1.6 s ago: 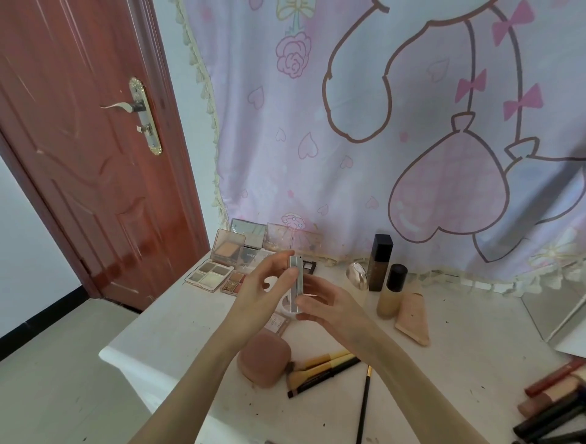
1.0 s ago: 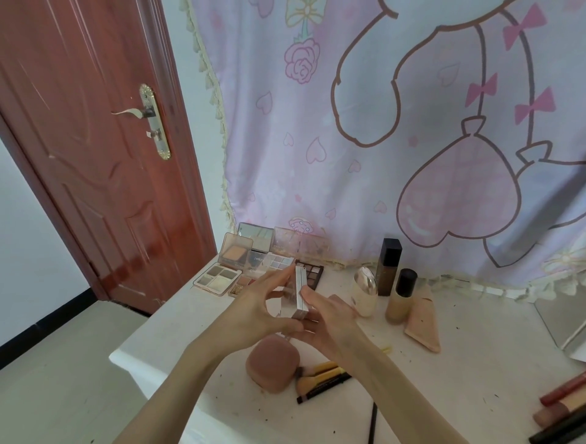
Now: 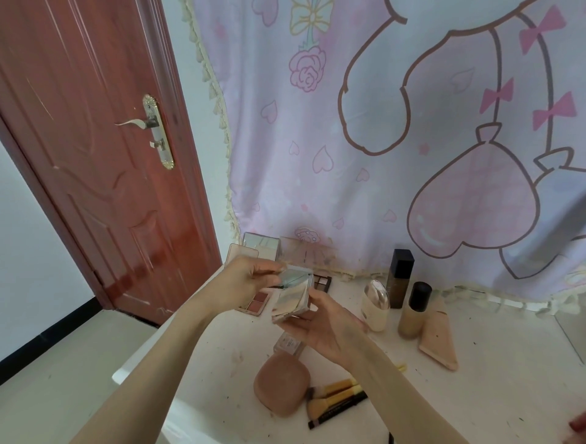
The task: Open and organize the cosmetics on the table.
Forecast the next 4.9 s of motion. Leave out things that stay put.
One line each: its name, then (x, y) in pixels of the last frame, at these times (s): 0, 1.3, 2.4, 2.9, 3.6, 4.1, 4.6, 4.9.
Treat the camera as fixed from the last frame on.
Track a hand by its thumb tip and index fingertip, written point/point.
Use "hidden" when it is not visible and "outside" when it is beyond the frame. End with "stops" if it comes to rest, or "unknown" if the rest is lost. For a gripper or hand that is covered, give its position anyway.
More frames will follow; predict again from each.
white mirrored powder compact: (293, 295) (296, 279) (290, 293) stops
small clear square compact: (289, 345) (289, 345) (289, 345) (289, 345) (291, 343) (296, 341) (322, 324) (334, 324)
round white concealer pot: (308, 325) (308, 325) (308, 325) (308, 325) (308, 325) (323, 337) (339, 361) (339, 361)
round lid with black lettering: hidden hidden (310, 322) (310, 322) (310, 322) (323, 332) (339, 350) (339, 350)
left hand: (278, 278)/(291, 267) (277, 292)/(282, 284) (293, 318)/(273, 288) (287, 323)/(268, 291) (302, 336)/(281, 323) (303, 338)/(284, 325) (330, 335)/(324, 294) (338, 339)/(339, 298)
right hand: (298, 291)/(284, 293) (293, 299)/(294, 285) (309, 285)/(304, 289) (309, 286)/(302, 288) (310, 290)/(311, 286) (315, 327)/(317, 317) (341, 325)/(334, 326) (342, 319)/(323, 330)

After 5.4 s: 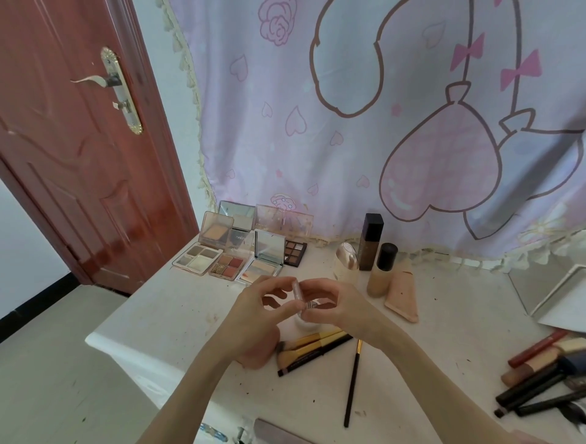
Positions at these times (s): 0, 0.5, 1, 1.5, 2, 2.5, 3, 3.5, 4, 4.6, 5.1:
small clear square compact: (299, 295) (287, 291) (210, 282) (170, 281) stops
pink cushion compact: (262, 350) (262, 350) (262, 350) (262, 350) (262, 350) (254, 339) (244, 318) (260, 304) (263, 301) (250, 303) (264, 303)
left hand: (302, 300)/(300, 277) (278, 299)/(280, 276) (199, 297)/(192, 283) (169, 289)/(151, 282) (172, 287)/(149, 275) (205, 322)/(203, 303) (232, 333)/(231, 303) (266, 309)/(264, 292) (257, 311)/(270, 288) (243, 272)/(253, 269) (259, 271)/(265, 253)
right hand: (296, 310)/(293, 282) (287, 301)/(286, 276) (227, 281)/(218, 274) (185, 266)/(183, 260) (216, 258)/(210, 261) (239, 353)/(240, 314) (241, 332)/(238, 305) (272, 299)/(264, 286) (262, 304)/(256, 290) (252, 331)/(250, 287) (284, 286)/(273, 286)

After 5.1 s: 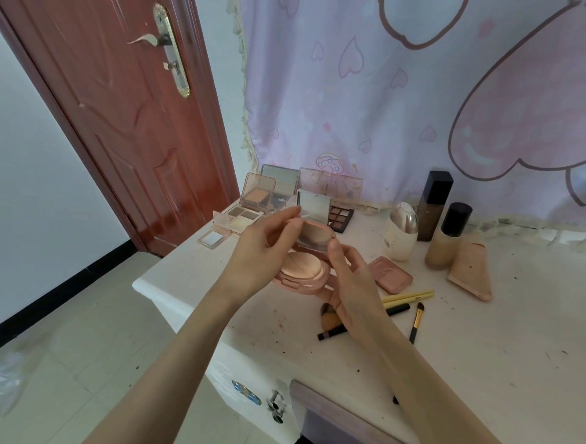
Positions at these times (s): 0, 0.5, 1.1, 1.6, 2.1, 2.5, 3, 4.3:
pink cushion compact: (306, 259) (313, 253) (245, 254) (237, 241) stops
round white concealer pot: (360, 279) (360, 279) (360, 279) (360, 279) (360, 279) (357, 280) (346, 262) (333, 277)
round lid with black lettering: (359, 275) (359, 275) (359, 275) (359, 275) (359, 275) (356, 276) (348, 255) (325, 276)
left hand: (302, 220)/(310, 203) (321, 286)/(305, 242) (250, 277)/(235, 257) (238, 264)/(225, 243) (241, 273)/(233, 249) (321, 280)/(328, 261) (325, 277)/(330, 248) (334, 278)/(332, 245)
right hand: (329, 241)/(316, 245) (341, 238)/(322, 247) (269, 243)/(262, 247) (259, 237)/(258, 233) (291, 240)/(284, 235) (344, 282)/(346, 254) (344, 256)/(341, 240) (334, 265)/(318, 265)

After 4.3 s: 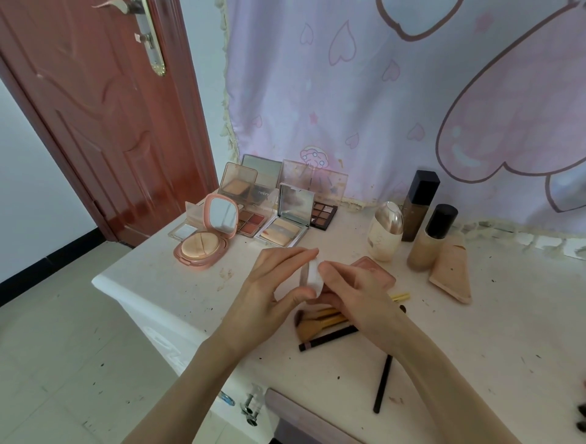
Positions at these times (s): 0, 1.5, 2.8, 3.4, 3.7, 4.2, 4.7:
round white concealer pot: (315, 278) (317, 263) (238, 247) stops
round lid with black lettering: (307, 277) (258, 262) (221, 272) stops
pink rectangular blush compact: (375, 272) (375, 272) (375, 272) (368, 272) (364, 272) (316, 265) (322, 277)
left hand: (317, 280)/(316, 245) (276, 273)/(261, 242) (227, 279)/(206, 251) (294, 285)/(306, 271) (305, 280)/(316, 266) (311, 277)/(314, 258) (326, 301)/(323, 246)
right hand: (317, 267)/(300, 264) (318, 259)/(318, 247) (255, 250)/(253, 227) (347, 261)/(350, 249) (362, 274)/(370, 263) (315, 251)/(316, 248) (324, 259)/(309, 258)

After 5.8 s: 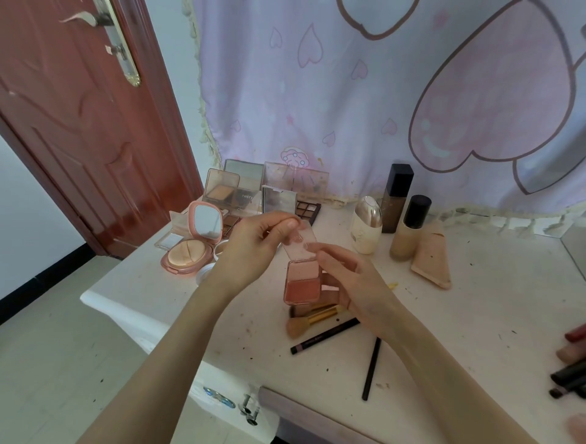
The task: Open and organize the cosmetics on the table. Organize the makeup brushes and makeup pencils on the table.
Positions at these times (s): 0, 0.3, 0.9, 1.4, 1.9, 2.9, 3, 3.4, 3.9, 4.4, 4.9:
pink rectangular blush compact: (302, 271) (308, 272) (283, 263) (251, 274) (251, 273) stops
yellow brush with dark-tipped bristles: (318, 308) (318, 308) (318, 308) (318, 308) (318, 308) (318, 308) (318, 308) (318, 308) (341, 308) (338, 309) (332, 314)
yellow brush with fluffy tan bristles: (319, 317) (319, 317) (319, 317) (319, 317) (319, 317) (319, 317) (319, 317) (319, 317) (343, 318) (341, 318) (334, 321)
thin black brush with gold ferrule: (375, 357) (375, 357) (375, 357) (375, 357) (375, 357) (375, 357) (375, 357) (375, 357) (387, 374) (410, 341) (397, 310)
black makeup pencil: (330, 333) (330, 333) (330, 333) (330, 333) (330, 333) (330, 333) (330, 333) (330, 333) (338, 326) (342, 312) (338, 322)
left hand: (293, 219)/(308, 223) (301, 223)/(301, 203) (287, 288)/(255, 247) (258, 301)/(226, 276) (257, 300)/(230, 280) (255, 293)/(231, 276) (256, 291)/(231, 275) (249, 296)/(242, 269) (339, 335)/(322, 275) (319, 323)/(320, 289) (303, 322)/(312, 297)
right hand: (315, 250)/(301, 245) (323, 248)/(313, 248) (303, 246)/(296, 250) (275, 249)/(269, 252) (273, 247)/(267, 247) (277, 243)/(271, 243) (276, 245)/(271, 244) (300, 249)/(294, 250) (369, 313)/(373, 301) (397, 320)/(400, 309) (384, 295)/(379, 288)

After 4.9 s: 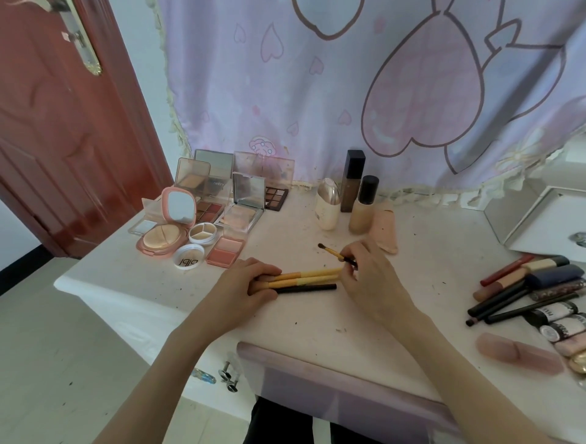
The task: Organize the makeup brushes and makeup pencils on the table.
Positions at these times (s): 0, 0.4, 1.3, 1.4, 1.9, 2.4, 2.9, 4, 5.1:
yellow brush with dark-tipped bristles: (298, 275) (291, 264) (276, 247) (279, 240) (274, 258) stops
yellow brush with fluffy tan bristles: (299, 281) (293, 269) (284, 238) (289, 232) (287, 231) (287, 257) stops
thin black brush with gold ferrule: (346, 260) (338, 262) (299, 250) (305, 248) (302, 245) (292, 266) (291, 264) (296, 271) (296, 271)
black makeup pencil: (305, 288) (295, 275) (272, 263) (272, 260) (255, 250) (256, 250) (255, 250) (331, 229) (496, 246)
left hand: (275, 288)/(282, 267) (273, 266)/(283, 254) (277, 261)/(268, 238) (276, 265)/(271, 246) (252, 255)/(252, 244) (253, 257)/(257, 242) (254, 259)/(252, 242) (314, 239)/(317, 231) (468, 218)/(480, 216)
right hand: (342, 260)/(338, 255) (309, 271)/(310, 263) (289, 248)/(290, 263) (295, 244)/(296, 259) (291, 241)/(295, 261) (295, 244)/(293, 239) (293, 264)/(296, 265) (347, 218)/(339, 224) (489, 241)/(482, 256)

